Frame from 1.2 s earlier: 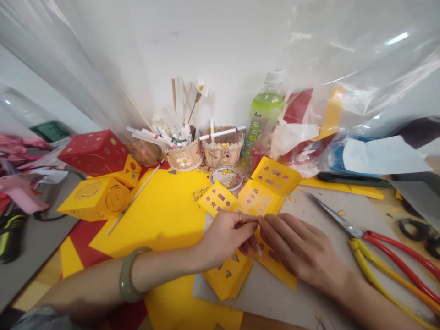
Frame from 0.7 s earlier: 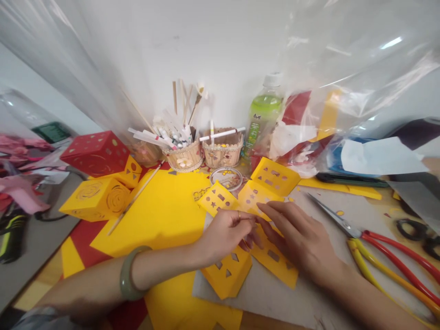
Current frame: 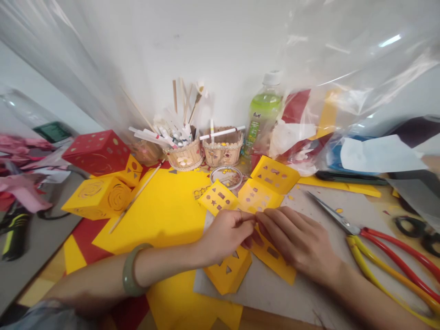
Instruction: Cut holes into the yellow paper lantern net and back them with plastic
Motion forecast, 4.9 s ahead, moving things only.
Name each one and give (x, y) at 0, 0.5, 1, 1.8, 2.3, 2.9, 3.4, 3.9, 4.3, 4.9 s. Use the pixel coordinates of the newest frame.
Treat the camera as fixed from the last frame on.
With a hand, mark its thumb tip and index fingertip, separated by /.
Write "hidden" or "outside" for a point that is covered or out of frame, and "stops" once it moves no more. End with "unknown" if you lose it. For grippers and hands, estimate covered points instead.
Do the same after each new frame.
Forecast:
small clear plastic square: (254, 231) (254, 231) (255, 233) (249, 231) (250, 224) (256, 228) (258, 226) (261, 232) (263, 231) (270, 235)
clear peel-off backing film: hidden hidden hidden (257, 228) (273, 220) outside (351, 64) hidden hidden hidden
left hand: (253, 224)/(260, 240) (251, 226)/(265, 236) (254, 224)/(261, 242) (257, 213)/(258, 230) (252, 202)/(257, 213) (258, 208)/(260, 211) (255, 214)/(262, 213) (254, 219)/(262, 214) (253, 218)/(262, 214) (260, 227)/(271, 222)
right hand: (267, 225)/(259, 221) (264, 223)/(256, 214) (267, 225)/(261, 225) (260, 232)/(254, 230) (280, 219)/(276, 227) outside/(368, 6) outside/(409, 35) unknown

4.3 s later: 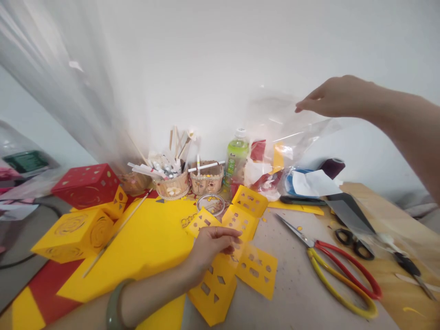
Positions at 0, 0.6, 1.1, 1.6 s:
left hand: (233, 240)/(241, 236) (239, 246)/(247, 241) (244, 248)/(241, 247) (245, 251)/(239, 251)
right hand: (299, 102)/(301, 104) (258, 275)/(256, 252) (272, 265)/(257, 248) (263, 262)/(260, 250)

